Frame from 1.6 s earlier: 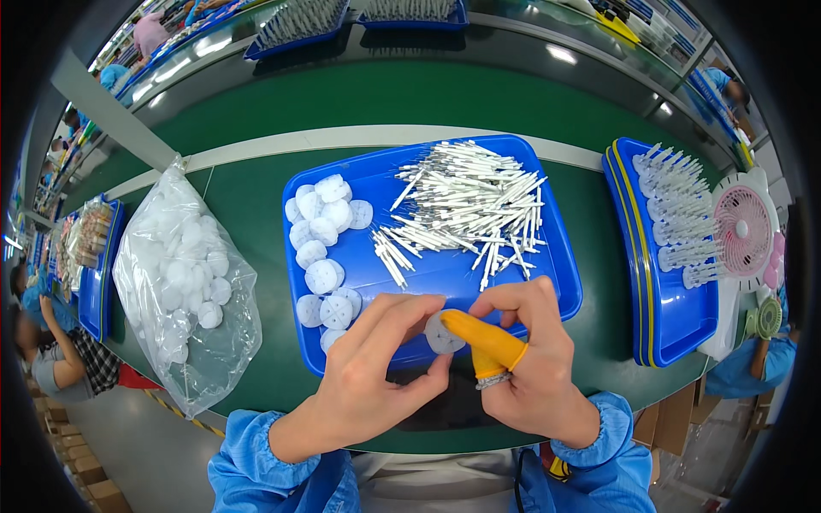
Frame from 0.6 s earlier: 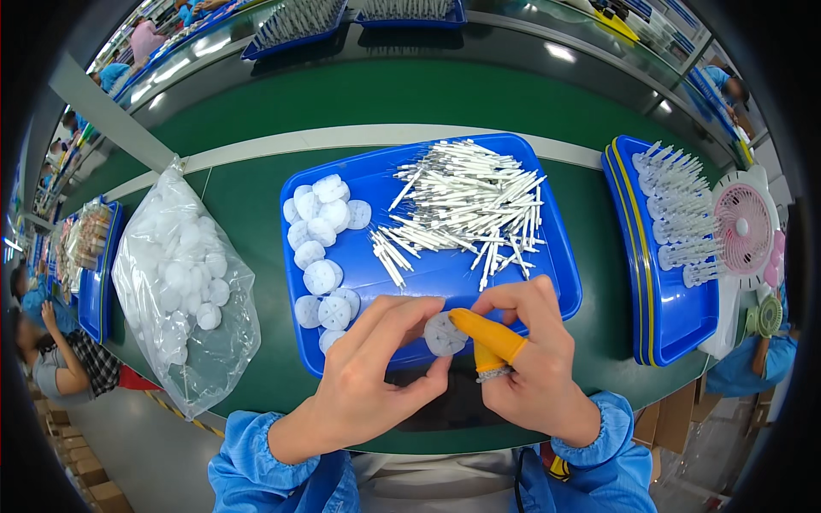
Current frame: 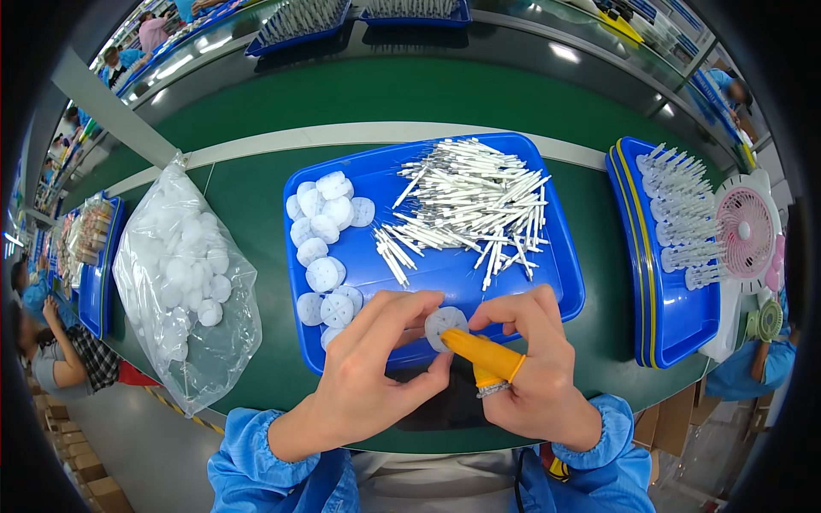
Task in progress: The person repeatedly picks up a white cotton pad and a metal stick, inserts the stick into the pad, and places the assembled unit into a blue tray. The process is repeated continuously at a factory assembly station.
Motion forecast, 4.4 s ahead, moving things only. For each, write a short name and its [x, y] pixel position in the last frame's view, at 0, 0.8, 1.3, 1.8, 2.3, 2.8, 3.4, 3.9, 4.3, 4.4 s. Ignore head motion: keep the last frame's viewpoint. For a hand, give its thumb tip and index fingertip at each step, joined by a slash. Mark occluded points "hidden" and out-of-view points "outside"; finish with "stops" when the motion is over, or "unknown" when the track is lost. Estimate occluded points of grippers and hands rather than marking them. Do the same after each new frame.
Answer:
white perforated round pad: [445, 328] [452, 348] [678, 286] [684, 280] stops
white perforated round pad: [336, 310] [336, 310] [336, 310] [336, 310] [324, 313] [349, 256] [374, 269] [386, 272] stops
small bunch of white metal-tipped sticks: [393, 256] [393, 256] [393, 256] [393, 256] [393, 256] [382, 242] [461, 300] [459, 285] stops
left hand: [441, 356]/[442, 296] [441, 387]/[438, 299] [417, 342]/[414, 302] [333, 325]/[319, 302] [343, 316]/[324, 304] [366, 248]/[346, 251] [382, 266]/[380, 253] [391, 273]/[390, 263] stops
right hand: [490, 379]/[464, 344] [460, 383]/[462, 335] [686, 289]/[689, 279] [639, 307]/[649, 291] [496, 292]/[494, 284] [400, 272]/[405, 260] [499, 313]/[492, 301] [530, 312]/[510, 296] [497, 312]/[491, 307] [500, 314]/[495, 309]

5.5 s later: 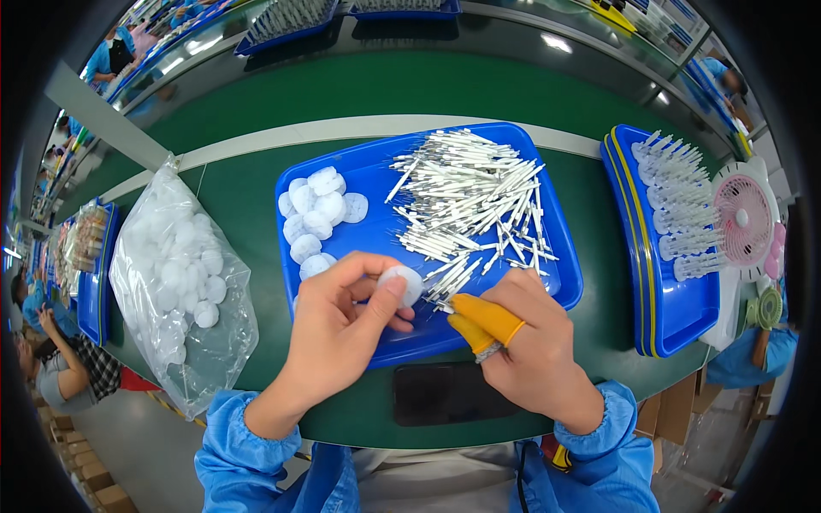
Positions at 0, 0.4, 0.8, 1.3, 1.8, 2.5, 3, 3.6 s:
white perforated round pad: [400, 285] [417, 293] [422, 299] [420, 302] [407, 290] [425, 301] stops
white metal-tipped stick: [444, 307] [440, 304] [434, 309] [445, 327] [436, 320] [451, 329] hidden hidden
left hand: [402, 285]/[408, 278] [414, 306]/[416, 288] [414, 315]/[413, 299] [407, 314]/[408, 297] [405, 302]/[408, 286] [426, 316]/[427, 290] [421, 314]/[409, 302] [421, 317]/[409, 305]
right hand: [474, 343]/[463, 317] [473, 339]/[456, 309] [462, 349]/[446, 317] [467, 331]/[456, 307] [508, 311]/[491, 296] [485, 346]/[460, 316] [480, 348]/[460, 315] [476, 349]/[461, 317]

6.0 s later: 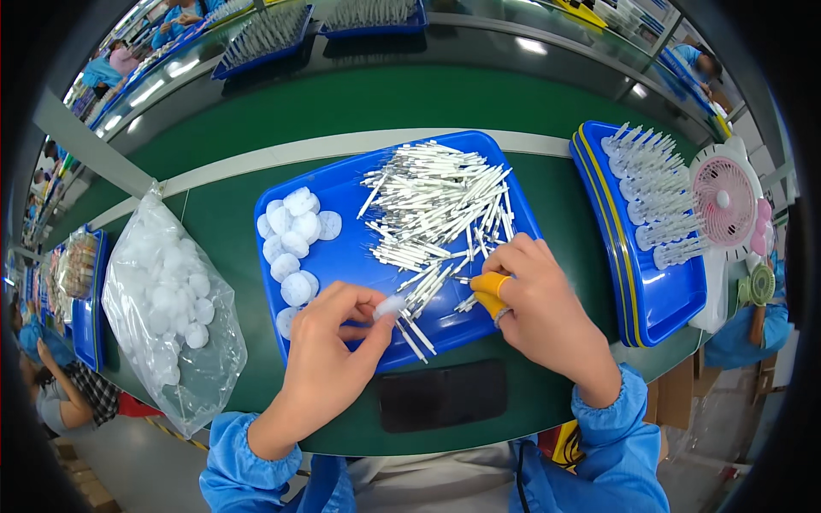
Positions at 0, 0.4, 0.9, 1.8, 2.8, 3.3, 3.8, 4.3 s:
white perforated round pad: [389, 307] [393, 308] [393, 307] [400, 310] [402, 311] [404, 318] [392, 306] [399, 310]
white metal-tipped stick: [467, 303] [463, 305] [468, 303] [425, 313] [417, 319] [422, 326] [428, 334] [435, 339]
left hand: [391, 315]/[384, 305] [391, 318]/[387, 306] [390, 318]/[387, 307] [398, 325]/[396, 311] [400, 327]/[392, 316] [403, 334]/[398, 317] [391, 318]/[388, 305] [393, 324]/[392, 312]
right hand: [498, 306]/[484, 295] [505, 313]/[487, 302] [506, 309]/[488, 298] [462, 337]/[434, 311] [446, 354]/[426, 322] [439, 354]/[423, 331] [482, 318]/[466, 299] [463, 342]/[429, 315]

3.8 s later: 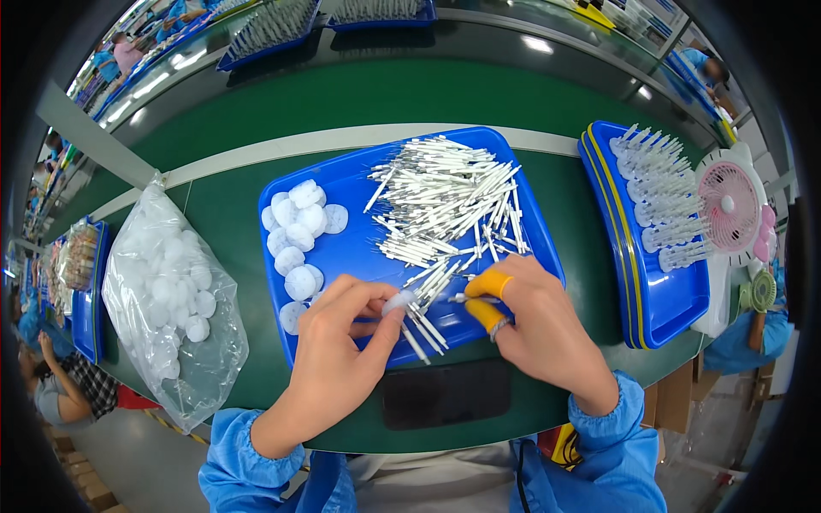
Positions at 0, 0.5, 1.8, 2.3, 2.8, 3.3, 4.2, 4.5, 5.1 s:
white perforated round pad: [398, 303] [404, 306] [420, 309] [422, 310] [427, 320] [428, 321] [432, 321] [431, 319] [439, 340]
left hand: [397, 314]/[394, 302] [398, 321]/[397, 308] [420, 340]/[408, 282] [422, 340]/[410, 282] [426, 346]/[415, 285] [426, 351]/[418, 287] [424, 353]/[422, 289] [428, 350]/[422, 287] [432, 375]/[431, 298]
right hand: [488, 316]/[473, 296] [469, 340]/[436, 312] [472, 348]/[449, 309] [472, 367]/[437, 328] [481, 358]/[449, 312] [481, 357]/[453, 316] [482, 364]/[452, 332] [480, 370]/[449, 340] [461, 359]/[453, 325]

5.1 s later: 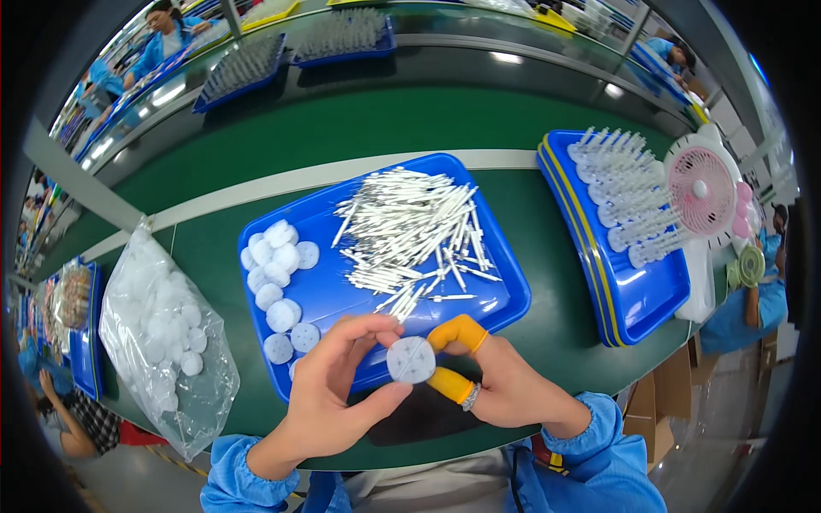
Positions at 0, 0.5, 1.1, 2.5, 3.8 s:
white perforated round pad: [410, 360] [649, 284] [627, 260] stops
white perforated round pad: [304, 337] [304, 337] [304, 337] [384, 325] [373, 327]
left hand: [405, 393]/[396, 323] [400, 388]/[396, 343] [320, 361]/[309, 334] [379, 337]/[382, 319] [369, 337]/[369, 326]
right hand: [433, 376]/[422, 345] [660, 286]/[661, 272] [633, 261]/[642, 244] [438, 373]/[410, 339] [466, 296]/[462, 278]

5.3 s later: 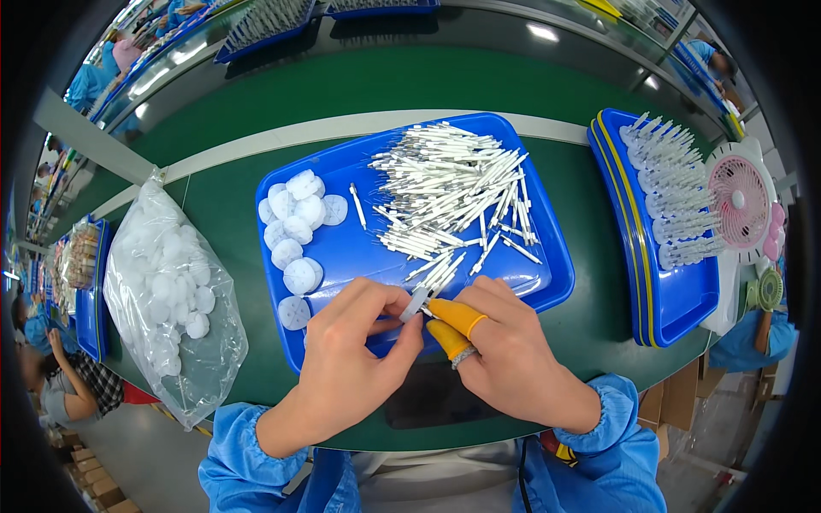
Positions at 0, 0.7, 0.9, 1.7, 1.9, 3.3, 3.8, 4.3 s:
white perforated round pad: [414, 304] [400, 294] [402, 296] [412, 309] [419, 310] [413, 306] stops
white metal-tipped stick: hidden [424, 324] [428, 329] [436, 344] [444, 340] [418, 356] [436, 336] [431, 323]
white metal-tipped stick: [428, 312] [428, 323] [438, 326] [445, 341] hidden [434, 348] [438, 327] [431, 316]
left hand: [410, 320]/[406, 305] [393, 304]/[394, 292] [398, 308]/[397, 295] [408, 323]/[410, 307] [413, 324]/[411, 309] [405, 320]/[407, 304] [406, 318]/[399, 307] [408, 317]/[399, 307]
right hand: [458, 355]/[442, 321] [520, 274]/[515, 258] [532, 275]/[529, 261] [481, 357]/[461, 325] [471, 354]/[453, 322] [476, 358]/[453, 331] [477, 354]/[459, 324] [468, 347]/[450, 314]

